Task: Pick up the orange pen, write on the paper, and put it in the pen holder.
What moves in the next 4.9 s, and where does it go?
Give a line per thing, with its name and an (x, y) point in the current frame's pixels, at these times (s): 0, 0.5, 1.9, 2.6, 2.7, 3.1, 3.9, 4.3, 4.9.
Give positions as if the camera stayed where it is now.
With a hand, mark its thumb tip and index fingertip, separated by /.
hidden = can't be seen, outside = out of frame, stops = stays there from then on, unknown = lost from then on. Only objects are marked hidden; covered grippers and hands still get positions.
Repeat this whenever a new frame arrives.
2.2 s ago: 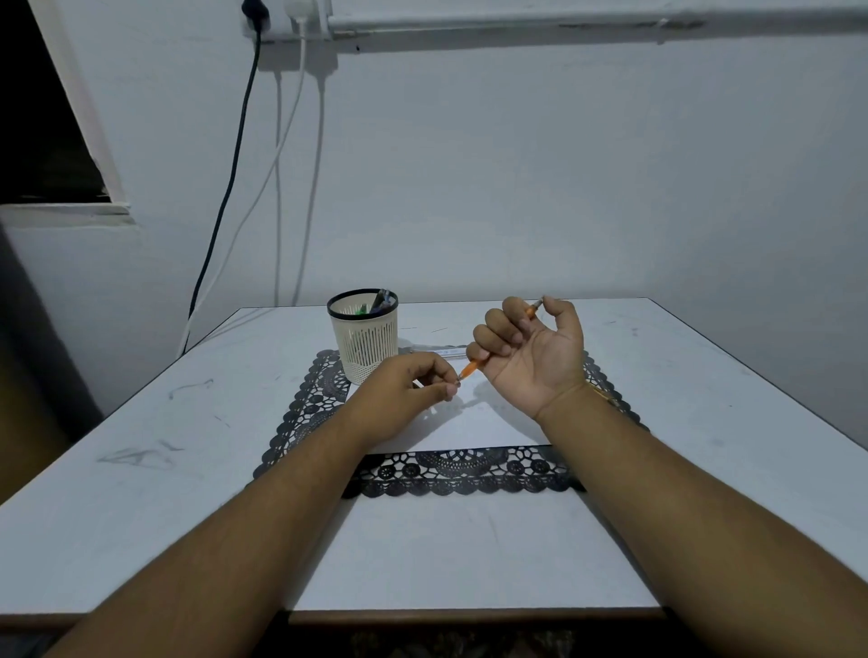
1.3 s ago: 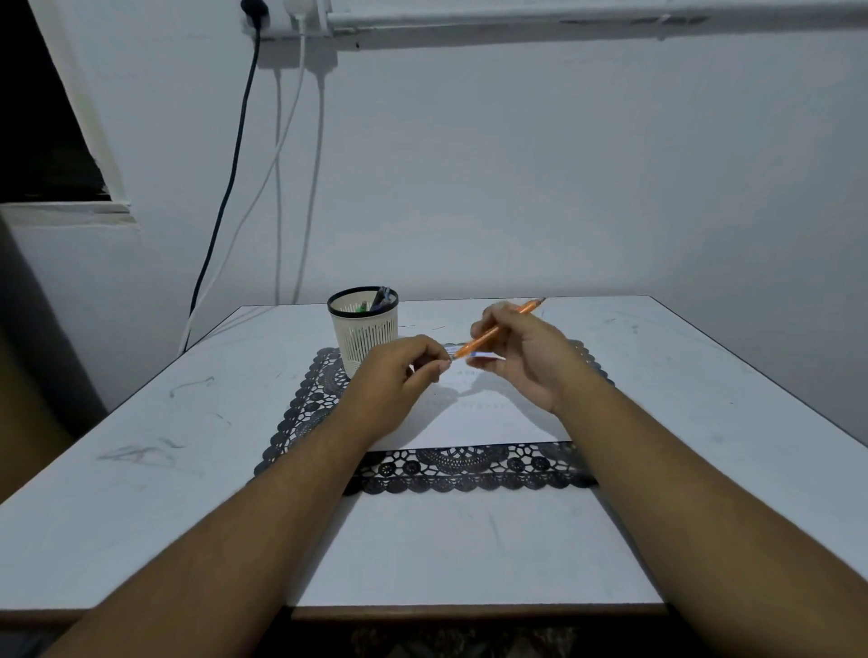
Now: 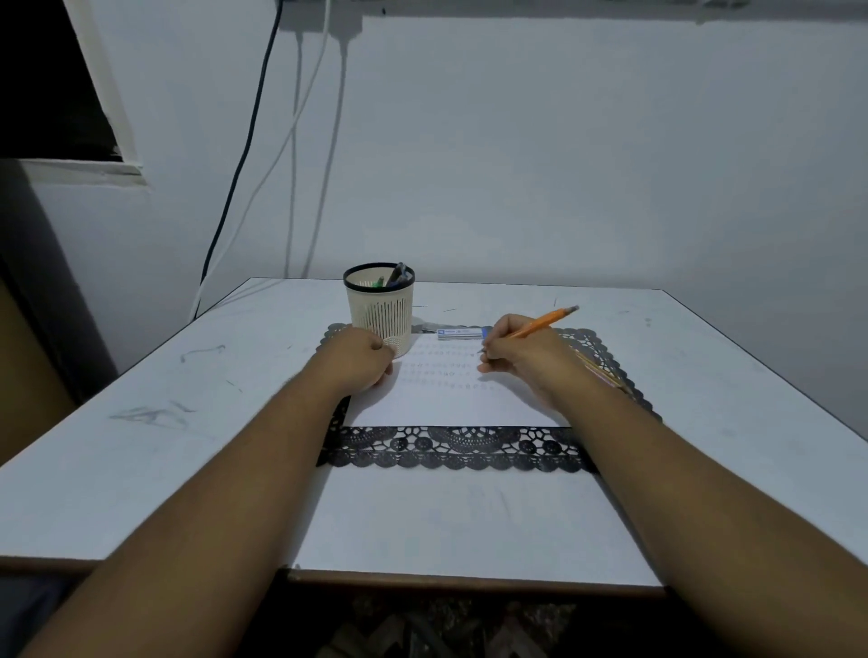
orange pen: (529, 330) (453, 344) (454, 348) (454, 347) (455, 348) (461, 347) (459, 348) (465, 346) (466, 346)
right hand: (486, 355)/(489, 348) (422, 378)/(417, 370) (423, 383)/(429, 377) (424, 381)/(431, 377) (426, 383)/(433, 377) (429, 382)/(440, 376) (428, 381)/(440, 377) (433, 380)/(448, 376) (437, 379)/(451, 377)

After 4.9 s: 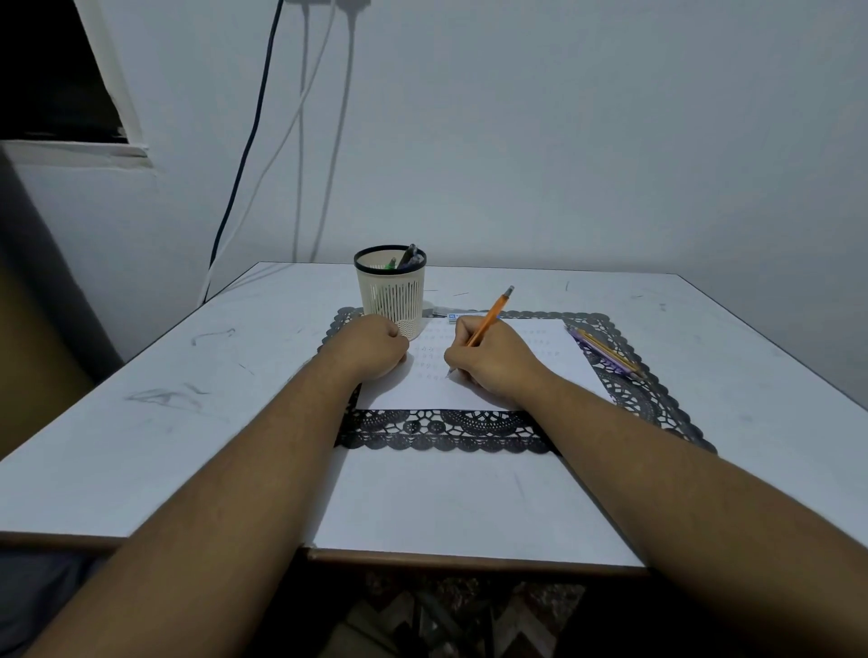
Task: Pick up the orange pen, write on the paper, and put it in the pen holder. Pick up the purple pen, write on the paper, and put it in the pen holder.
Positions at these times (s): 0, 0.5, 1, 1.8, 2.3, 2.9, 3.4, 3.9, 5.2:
orange pen: (481, 328) (547, 308) (557, 302) (447, 198) (396, 251) (391, 258) stops
purple pen: (601, 355) (601, 355) (601, 355) (601, 355) (601, 355) (601, 355) (601, 355) (601, 355) (587, 337)
left hand: (393, 342)/(390, 360) (388, 339)/(389, 357) (391, 296)/(339, 262) (406, 322)/(347, 272) (404, 319)/(353, 273) (402, 319)/(361, 278) (411, 276)/(404, 274) (451, 347)/(435, 365) (454, 351)/(436, 370)
right hand: (451, 361)/(466, 359) (502, 325)/(508, 321) (555, 295)/(548, 297) (456, 183)/(467, 162) (406, 223)/(396, 228) (391, 234)/(396, 243) (478, 278)/(483, 286) (477, 354)/(498, 365) (584, 334)/(601, 346)

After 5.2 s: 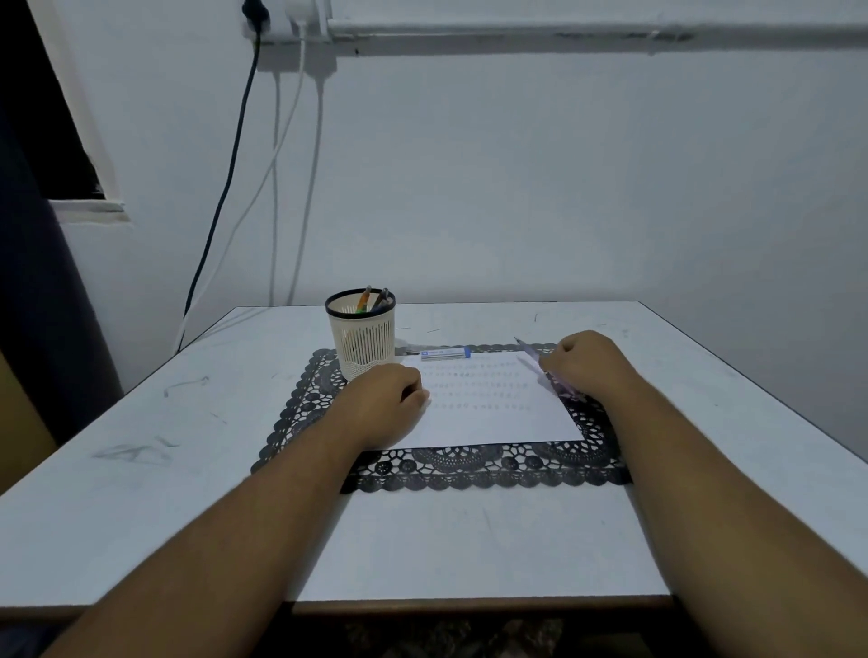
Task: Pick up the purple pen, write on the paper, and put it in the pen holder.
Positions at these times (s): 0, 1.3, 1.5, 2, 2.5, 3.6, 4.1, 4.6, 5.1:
purple pen: (545, 368) (427, 353) (426, 356) (426, 360) (425, 363) (424, 364) (422, 365) (423, 363) (442, 402)
left hand: (424, 386)/(407, 406) (418, 357)/(418, 352) (416, 358)/(415, 356) (424, 361)/(421, 357) (423, 363)/(420, 360) (423, 365)/(420, 359) (424, 366)/(421, 361) (424, 364)/(424, 362) (427, 401)/(435, 399)
right hand: (548, 363)/(564, 374) (471, 351)/(458, 350) (474, 349)/(463, 351) (463, 353)/(459, 357) (461, 355)/(459, 360) (467, 362)/(462, 370) (460, 361)/(460, 368) (470, 356)/(461, 361) (471, 367)/(468, 371)

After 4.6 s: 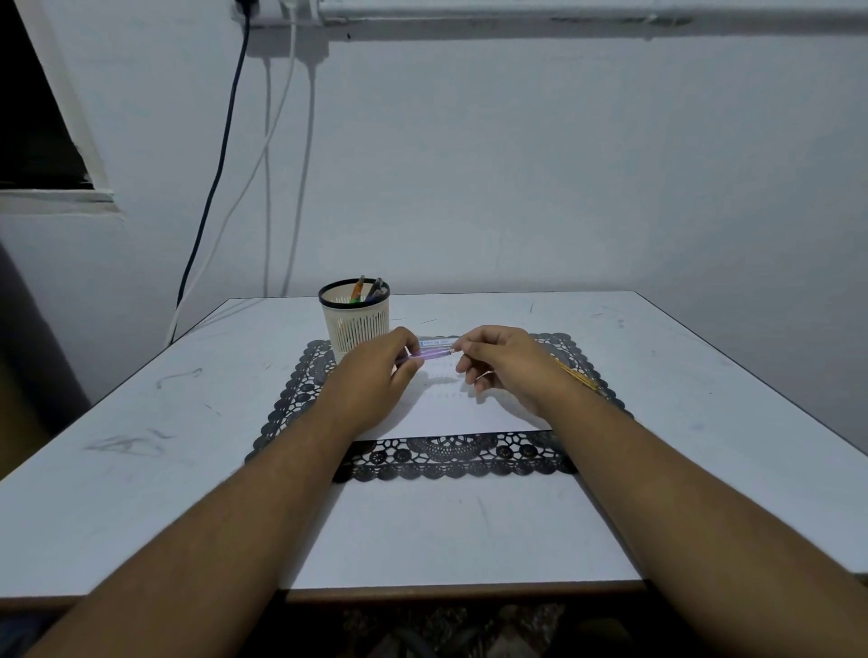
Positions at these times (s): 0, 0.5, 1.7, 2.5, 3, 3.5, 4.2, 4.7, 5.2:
purple pen: (418, 355) (436, 395) (440, 388) (431, 390) stops
clear pencil lead case with blue cap: (441, 343) (441, 343) (440, 343) (432, 344) (424, 339) (419, 335) stops
left hand: (418, 357)/(418, 354) (422, 394)/(430, 391) (423, 387)/(429, 384) (425, 361)/(422, 322) (415, 354)/(416, 333) (413, 350)/(414, 330) (415, 346)/(414, 326) (420, 340)/(426, 324) (415, 347)/(420, 328)
right hand: (465, 348)/(456, 353) (466, 359)/(463, 363) (469, 341)/(457, 345) (445, 332)/(440, 333) (451, 326)/(444, 331) (447, 328)/(442, 330) (452, 336)/(448, 339) (438, 347)/(435, 346) (450, 334)/(445, 337)

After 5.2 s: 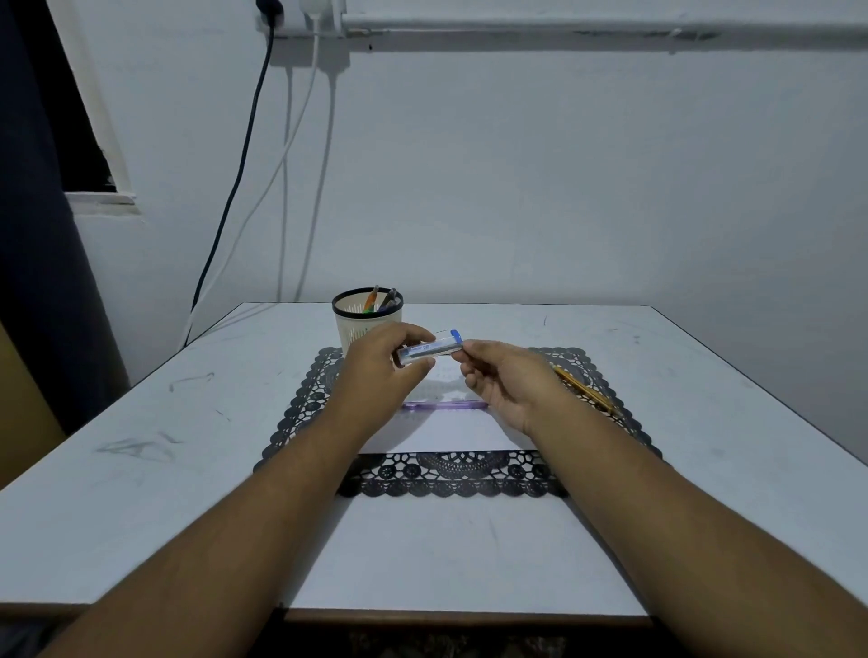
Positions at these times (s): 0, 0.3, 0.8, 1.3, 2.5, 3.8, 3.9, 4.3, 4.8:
left hand: (428, 360)/(433, 341) (429, 365)/(432, 355) (431, 363)/(429, 359) stops
right hand: (464, 348)/(458, 350) (462, 339)/(457, 343) (460, 339)/(457, 342) (459, 342)/(460, 340) (469, 335)/(466, 333) (462, 344)/(458, 337) stops

